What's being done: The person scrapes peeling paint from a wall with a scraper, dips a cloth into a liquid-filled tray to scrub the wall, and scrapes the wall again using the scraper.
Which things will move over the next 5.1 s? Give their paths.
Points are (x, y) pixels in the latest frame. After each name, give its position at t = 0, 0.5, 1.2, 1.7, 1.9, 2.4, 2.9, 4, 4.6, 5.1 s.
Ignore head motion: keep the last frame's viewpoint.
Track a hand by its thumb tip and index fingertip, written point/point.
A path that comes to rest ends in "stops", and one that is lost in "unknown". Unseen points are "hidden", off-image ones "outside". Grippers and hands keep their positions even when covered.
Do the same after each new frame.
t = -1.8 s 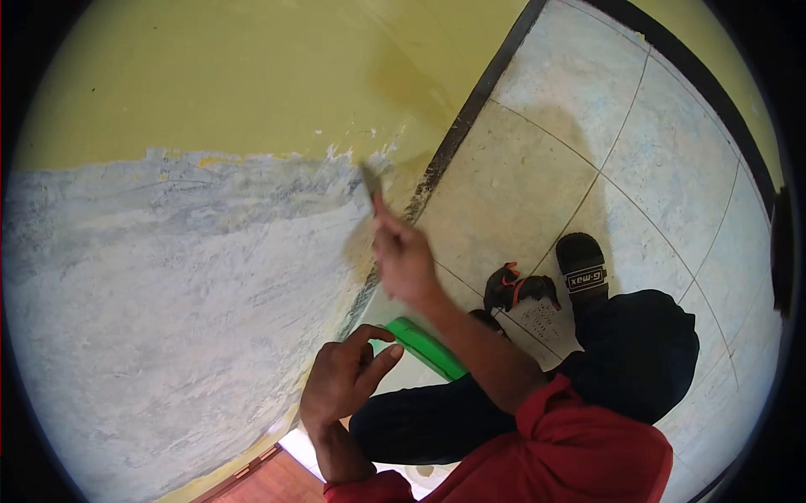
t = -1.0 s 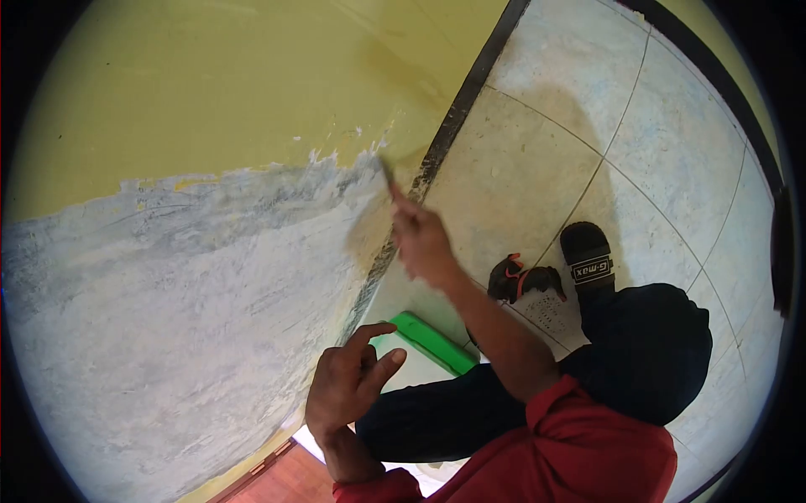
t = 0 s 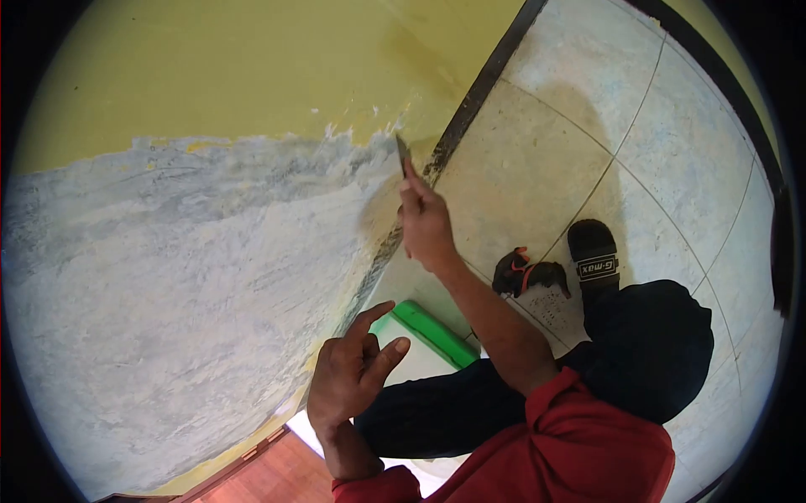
metal scraper with wooden handle: (405, 163) (400, 166) (392, 185) (423, 138) (418, 144) (393, 183) (367, 197) (372, 162) (363, 185) (359, 191)
left hand: (403, 347)/(385, 315) (409, 334)/(387, 296) (403, 368)/(375, 329) (410, 358)/(381, 315) (414, 341)/(388, 297) (414, 331)/(388, 287) (402, 352)/(372, 308) (400, 364)/(367, 325) (400, 366)/(364, 325) (392, 356)/(355, 315)
right hand: (404, 192)/(406, 170) (399, 202)/(398, 183) (386, 212)/(387, 195) (421, 153)/(415, 152) (416, 157)/(409, 155) (388, 208)/(387, 194) (367, 224)/(368, 206) (368, 190)/(367, 174) (357, 224)/(361, 205) (355, 220)/(356, 198)

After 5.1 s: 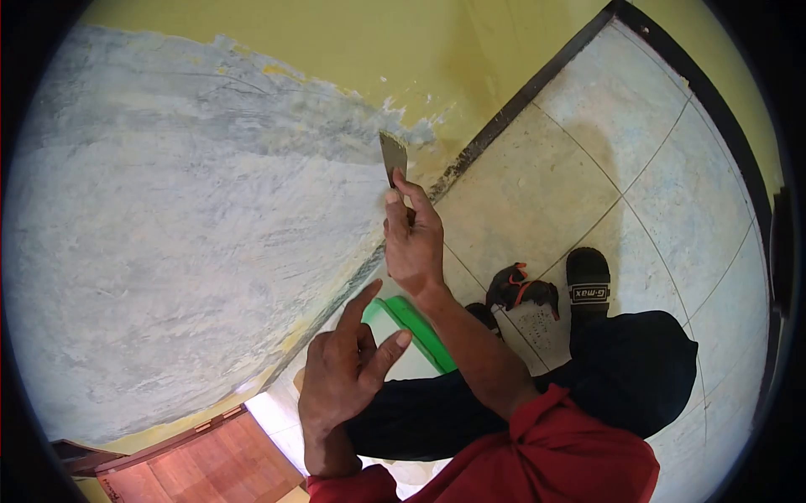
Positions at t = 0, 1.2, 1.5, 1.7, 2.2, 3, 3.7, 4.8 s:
metal scraper with wooden handle: (395, 170) (391, 175) (406, 148) (407, 148) (433, 125) (385, 168) (391, 173) (263, 335)
dark cloth with orange trim: (520, 289) (520, 289) (520, 289) (520, 289) (520, 289) (520, 289) (520, 289) (492, 294)
left hand: (407, 331)/(373, 286) (418, 346)/(381, 292) (412, 357)/(376, 304) (410, 352)/(374, 300) (412, 344)/(373, 290) (412, 341)/(374, 287) (343, 283)/(335, 255) (275, 344)/(294, 339)
right hand: (387, 195)/(389, 176) (383, 203)/(386, 184) (397, 177)/(403, 159) (399, 177)/(404, 159) (417, 148)/(420, 136) (382, 192)/(386, 170) (393, 215)/(399, 160) (506, 300)/(493, 287)

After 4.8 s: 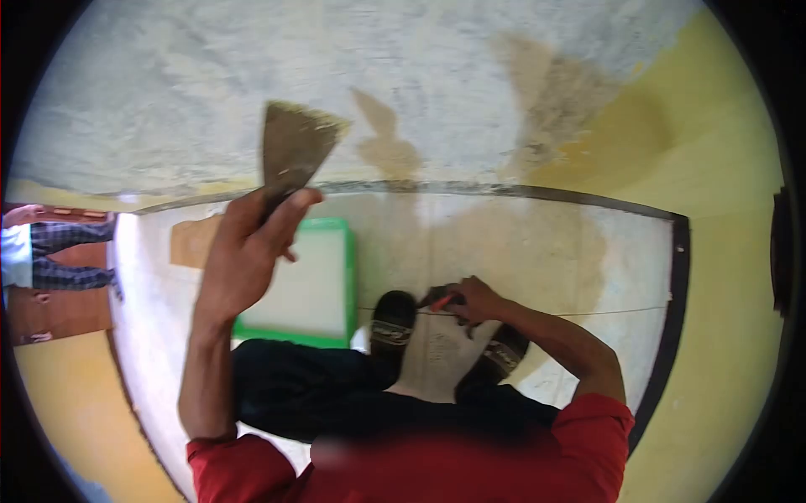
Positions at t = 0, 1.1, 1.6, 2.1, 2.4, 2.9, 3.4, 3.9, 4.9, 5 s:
metal scraper with wooden handle: (287, 170) (377, 182) (387, 182) (398, 181) (403, 186) (400, 207) (414, 212) (710, 120) (531, 169) (561, 170)
dark cloth with orange trim: (445, 301) (552, 178) (540, 183) (523, 186) (634, 119) (596, 174) (522, 215) (501, 262) stops
left hand: (303, 194)/(315, 205) (392, 210)/(373, 222) (407, 207)/(382, 221) (420, 210)/(389, 222) (425, 218)/(402, 219) (416, 243)/(397, 231) (416, 245)/(412, 240) (730, 132)/(700, 141) (406, 222)/(402, 226) (405, 226)/(398, 230)
right hand: (453, 314)/(447, 295) (552, 180)/(559, 174) (545, 192)/(552, 182) (531, 199)/(527, 191) (634, 132)/(638, 120) (599, 181)/(604, 172) (521, 236)/(519, 222) (521, 220)/(514, 230) (508, 184)/(531, 169) (533, 179)/(552, 166)

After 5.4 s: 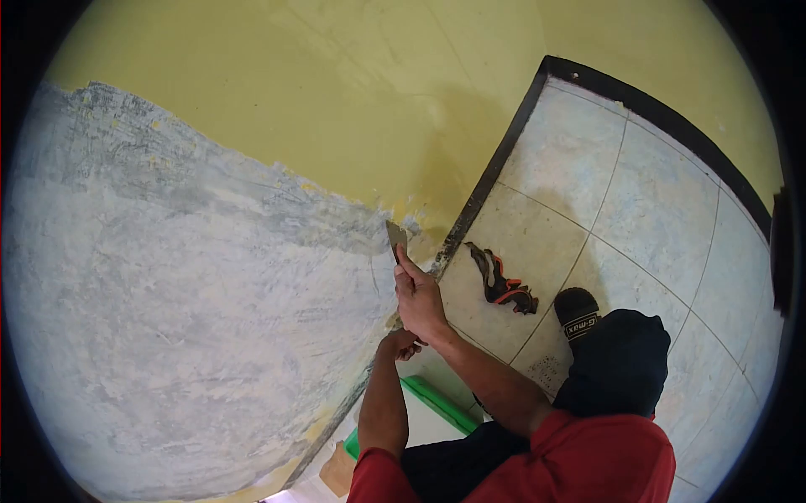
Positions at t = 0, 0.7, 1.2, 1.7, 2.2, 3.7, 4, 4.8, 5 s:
metal scraper with wooden handle: (399, 248) (417, 218) (413, 225) (413, 246) (420, 238) (420, 252) (419, 256) (428, 245) (423, 248)
left hand: (425, 340)/(426, 344) (417, 337)/(416, 346) (413, 342)/(414, 350) (414, 336)/(413, 343) stops
right hand: (397, 273)/(400, 249) (416, 241)/(415, 221) (407, 252)/(411, 232) (408, 264)/(410, 247) (419, 257)/(419, 244) (417, 261)/(416, 249) (416, 262)/(414, 250) (428, 257)/(427, 242) (419, 260)/(421, 243)

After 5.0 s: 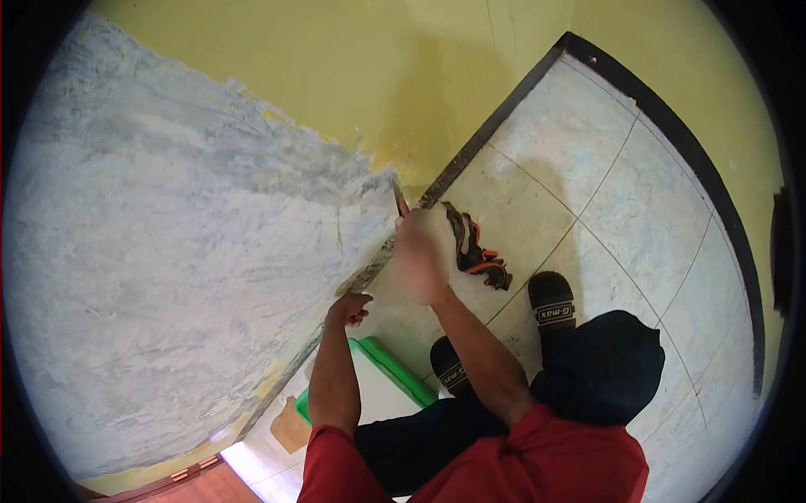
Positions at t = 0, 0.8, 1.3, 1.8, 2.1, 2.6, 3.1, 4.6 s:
metal scraper with wooden handle: (402, 205) (411, 214) (405, 227) (400, 222) (401, 216) (405, 215) (403, 213) (397, 201)
left hand: (373, 298)/(369, 304) (401, 316)/(394, 305) (402, 357)/(389, 341) (402, 342)/(392, 327) (410, 336)/(398, 320) (405, 329)/(392, 312) (409, 332)/(392, 309) (415, 353)/(387, 371)
right hand: (396, 219)/(400, 199) (412, 214)/(408, 209) (406, 226)/(399, 245) (401, 219)/(396, 245) (404, 213)/(400, 240) (410, 210)/(405, 238) (402, 213)/(404, 240) (386, 216)/(387, 249)

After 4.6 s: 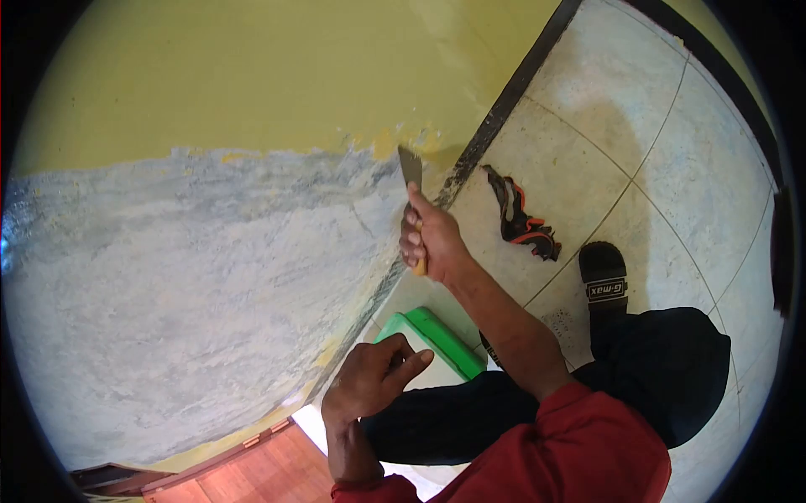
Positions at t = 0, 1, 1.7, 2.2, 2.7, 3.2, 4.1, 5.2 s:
metal scraper with wooden handle: (413, 186) (418, 193) (438, 160) (446, 153) (445, 151) (406, 207) (403, 218) (377, 191)
left hand: (428, 355)/(405, 369) (424, 353)/(406, 363) (424, 339)/(408, 345) (429, 339)/(412, 344) (432, 342)/(414, 346) (421, 316)/(410, 312) (379, 282)/(375, 275) (355, 249)/(374, 226)
right hand: (403, 203)/(408, 238) (417, 192)/(421, 226) (431, 169)/(454, 190) (440, 161)/(458, 177) (441, 164)/(464, 182) (400, 213)/(403, 241) (383, 228)/(401, 207) (366, 208)/(379, 185)

